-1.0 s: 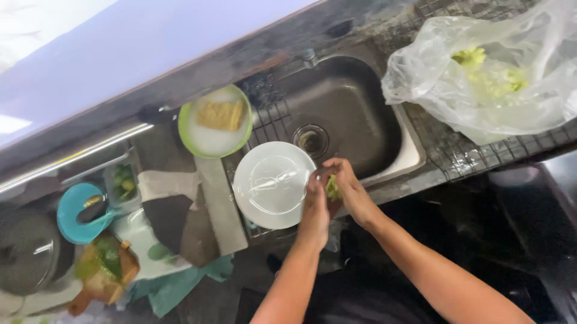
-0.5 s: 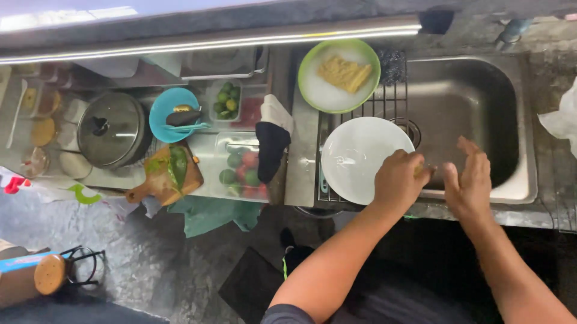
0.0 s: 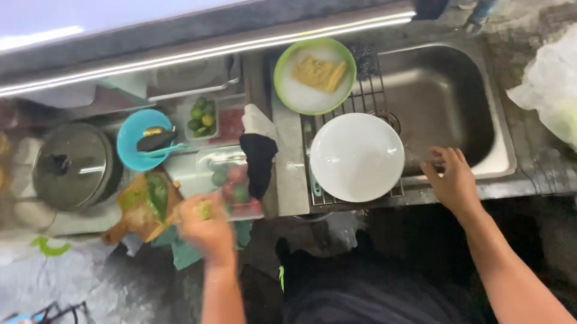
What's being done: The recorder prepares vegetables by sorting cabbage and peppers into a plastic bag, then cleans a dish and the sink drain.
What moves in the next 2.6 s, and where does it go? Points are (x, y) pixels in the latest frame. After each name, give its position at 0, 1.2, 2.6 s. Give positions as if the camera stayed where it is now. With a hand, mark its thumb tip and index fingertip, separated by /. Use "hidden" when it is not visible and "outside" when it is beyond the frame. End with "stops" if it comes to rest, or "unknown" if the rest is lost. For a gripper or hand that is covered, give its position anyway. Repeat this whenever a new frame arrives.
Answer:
left hand: (219, 194)/(206, 199) (404, 126)/(400, 124) (356, 121)/(367, 124)
right hand: (425, 165)/(436, 150) (515, 237)/(519, 231) (501, 248)/(506, 242)

